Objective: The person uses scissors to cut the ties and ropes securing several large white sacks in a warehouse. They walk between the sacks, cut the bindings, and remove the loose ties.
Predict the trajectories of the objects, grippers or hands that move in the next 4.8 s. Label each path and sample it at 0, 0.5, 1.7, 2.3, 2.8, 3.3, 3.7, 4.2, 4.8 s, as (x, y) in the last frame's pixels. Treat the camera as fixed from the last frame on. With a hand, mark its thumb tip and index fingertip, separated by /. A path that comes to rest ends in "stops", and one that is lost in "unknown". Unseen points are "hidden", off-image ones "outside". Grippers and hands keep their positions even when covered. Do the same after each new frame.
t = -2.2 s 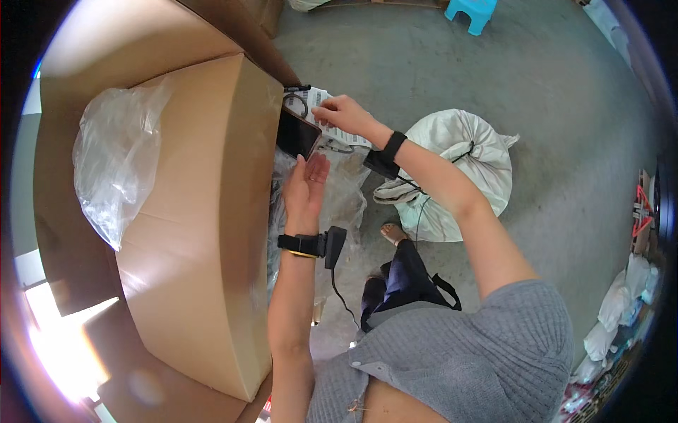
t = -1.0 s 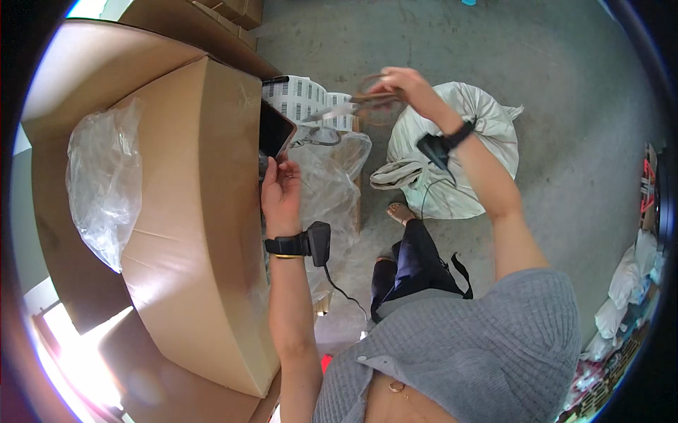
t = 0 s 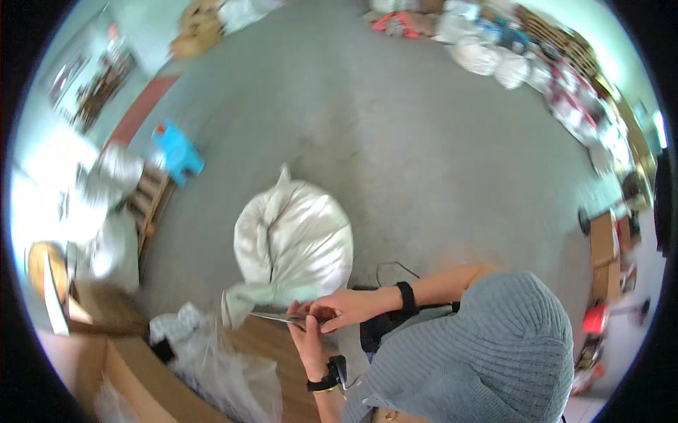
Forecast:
large metal scissors: (295, 318) (464, 201) (552, 120) (514, 54) (528, 64) (524, 50) (514, 48) (506, 49) (502, 54)
left hand: (312, 315)/(297, 302) (482, 226)/(467, 200) (492, 56)/(486, 50) (452, 34)/(446, 34) (488, 21)/(485, 20) (483, 21)/(481, 22) (480, 14)/(477, 14) (486, 33)/(483, 32) (496, 55)/(494, 56)
right hand: (325, 331)/(310, 315) (471, 224)/(466, 207) (555, 121)/(543, 119) (518, 55)/(510, 59) (530, 63)/(524, 67) (524, 49)/(522, 54) (514, 47)/(514, 52) (506, 47)/(508, 52) (501, 52)/(504, 56)

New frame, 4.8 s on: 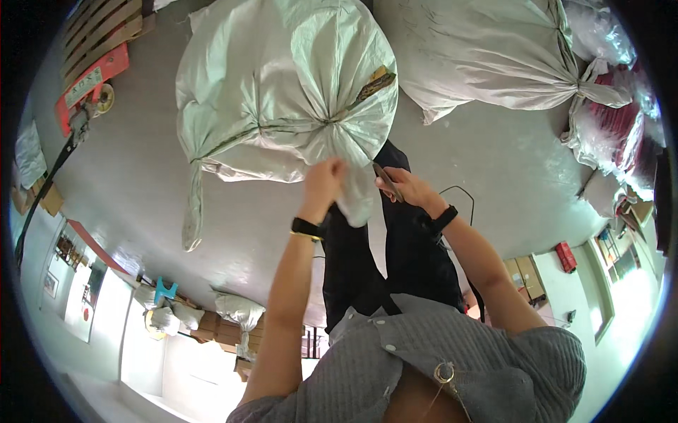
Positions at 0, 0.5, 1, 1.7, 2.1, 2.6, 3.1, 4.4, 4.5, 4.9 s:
large metal scissors: (381, 174) (380, 143) (423, 141) (380, 160) (383, 166) (389, 160) (396, 160) (384, 162) stops
round white woven sack: (286, 87) (300, 74) (288, 80) (292, 110) (290, 110) (290, 109) (288, 107) stops
camouflage fabric tie strip: (344, 108) (344, 108) (344, 108) (306, 132) (307, 129) (312, 137) (313, 142) (315, 152) stops
left hand: (346, 173)/(341, 162) (349, 114)/(348, 109) (367, 127)/(367, 127) (347, 147)/(340, 147) (340, 142)/(332, 145) (340, 148)/(333, 152) (339, 152)/(335, 151) (339, 157)/(336, 159) stops
right hand: (374, 182)/(386, 190) (361, 153)/(364, 143) (406, 158)/(412, 139) (393, 181)/(400, 181) (394, 165)/(404, 188) (399, 144)/(413, 179) (419, 153)/(423, 182) (385, 170)/(414, 183) (386, 177)/(411, 190) (385, 171)/(411, 184)

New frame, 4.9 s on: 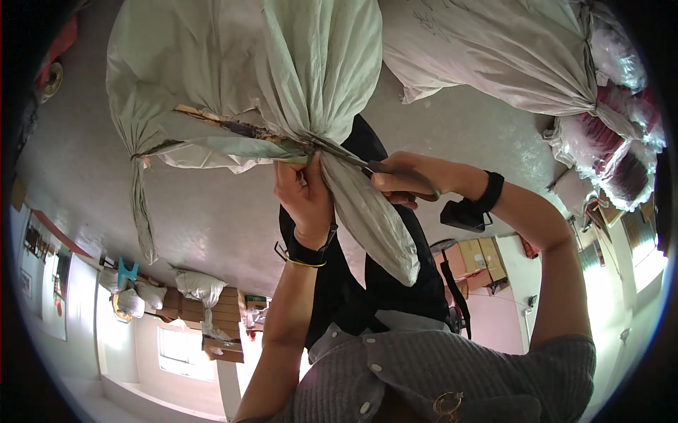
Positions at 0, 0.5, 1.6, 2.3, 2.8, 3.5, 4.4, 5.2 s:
large metal scissors: (371, 168) (400, 169) (376, 67) (369, 128) (303, 95) (318, 106) (344, 105) (358, 122)
camouflage fabric tie strip: (278, 142) (273, 149) (290, 83) (251, 138) (262, 128) (249, 132) (275, 125) (294, 149)
left hand: (313, 154)/(306, 154) (300, 160)/(294, 158) (296, 124)/(291, 116) (243, 132)/(242, 143) (259, 147)/(253, 146) (221, 148)/(215, 140) (245, 135)/(242, 132) (262, 158)/(259, 156)
right hand: (375, 182)/(403, 196) (401, 199)/(411, 196) (359, 104)/(367, 105) (356, 157)/(364, 154) (271, 114)/(283, 115) (289, 135)/(299, 132) (314, 139)/(321, 131) (332, 153)/(340, 138)

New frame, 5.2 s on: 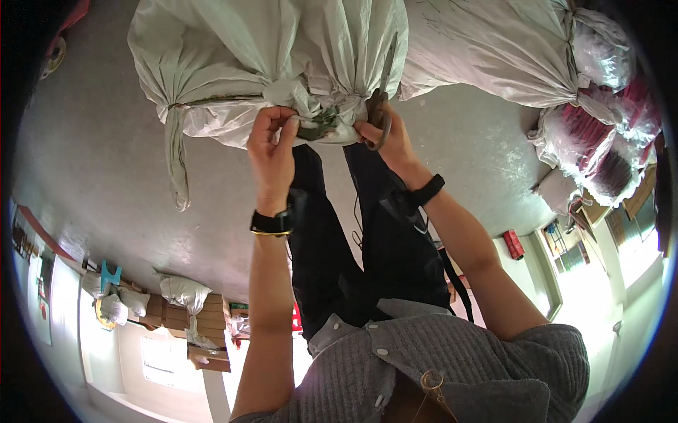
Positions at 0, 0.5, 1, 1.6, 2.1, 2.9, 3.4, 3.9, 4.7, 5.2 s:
large metal scissors: (380, 97) (413, 97) (400, 87) (381, 88) (342, 111) (328, 109) (317, 103) (305, 104) (312, 68) (196, 119)
camouflage fabric tie strip: (316, 122) (314, 147) (376, 146) (230, 191) (246, 92) (235, 118) (233, 121) (226, 123) (219, 157) (175, 182)
left hand: (294, 119)/(291, 117) (301, 141)/(302, 127) (380, 169)/(379, 158) (214, 177)/(212, 176) (275, 102)/(251, 92) (248, 116)/(236, 115) (244, 113)/(236, 114) (241, 113)/(235, 121) (223, 150)/(224, 162) (167, 177)/(158, 170)
right hand: (357, 123)/(361, 112) (399, 135)/(398, 115) (381, 112)/(382, 109) (362, 113)/(361, 96) (344, 141)/(351, 121) (349, 119)/(360, 126) (340, 113)/(342, 119) (302, 128)/(320, 119) (322, 100)/(336, 86) (194, 148)/(232, 122)

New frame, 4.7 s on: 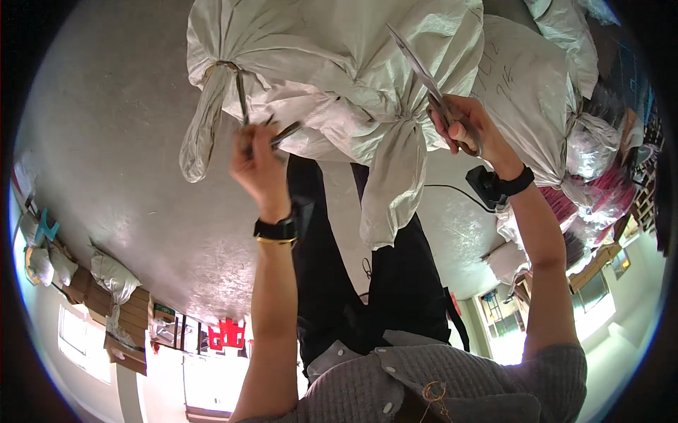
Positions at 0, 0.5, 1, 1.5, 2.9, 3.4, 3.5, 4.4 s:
large metal scissors: (436, 97) (312, 75) (296, 116) (287, 120) (343, 176) (362, 207) stops
round white woven sack: (337, 66) (337, 66) (321, 54) (308, 60) (296, 61) (327, 55) (328, 56) (354, 32)
camouflage fabric tie strip: (265, 135) (210, 138) (255, 113) (255, 112) (185, 183) (230, 116) (226, 115) (243, 109)
left hand: (273, 129)/(268, 143) (204, 127)/(194, 112) (250, 97)/(252, 105) (250, 100)/(247, 100) (178, 167)/(176, 160) (245, 63)/(253, 73) (236, 66)/(249, 78) (199, 97)/(207, 99)
right hand: (453, 129)/(433, 120) (319, 102)/(334, 102) (299, 115)/(326, 144) (294, 112)/(312, 154) (330, 199)/(334, 206) (352, 234)/(348, 236) (354, 232)/(348, 235) (355, 220)/(341, 222)

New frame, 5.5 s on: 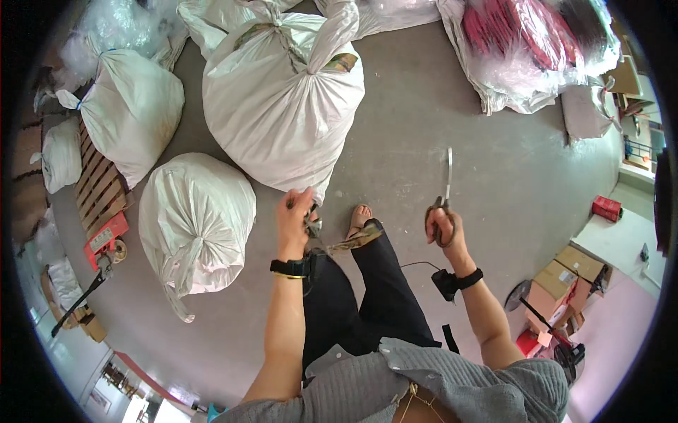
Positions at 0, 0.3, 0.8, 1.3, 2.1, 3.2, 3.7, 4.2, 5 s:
large metal scissors: (444, 202) (436, 161) (422, 85) (375, 83) (361, 74) (363, 89) (374, 69) (331, 71) (332, 49)
camouflage fabric tie strip: (316, 233) (323, 181) (332, 108) (328, 133) hidden hidden (343, 107) (367, 117) (337, 108)
tall white woven sack: (282, 104) (282, 104) (287, 87) (295, 113) (305, 112) (307, 111) (303, 111) (302, 108) (297, 97)
left hand: (307, 191)/(299, 203) (313, 132)/(303, 142) (331, 73)/(322, 88) (324, 104)/(317, 114) (337, 94)/(332, 95) (339, 91)/(337, 93) (313, 92)/(326, 96) (346, 98)/(352, 90) (327, 82)/(321, 96)
right hand: (436, 210)/(430, 226) (433, 166)/(429, 187) (417, 86)/(419, 106) (383, 75)/(388, 97) (366, 52)/(382, 86) (365, 95)/(378, 95) (378, 70)/(381, 83) (337, 80)/(338, 79) (335, 65)/(339, 63)

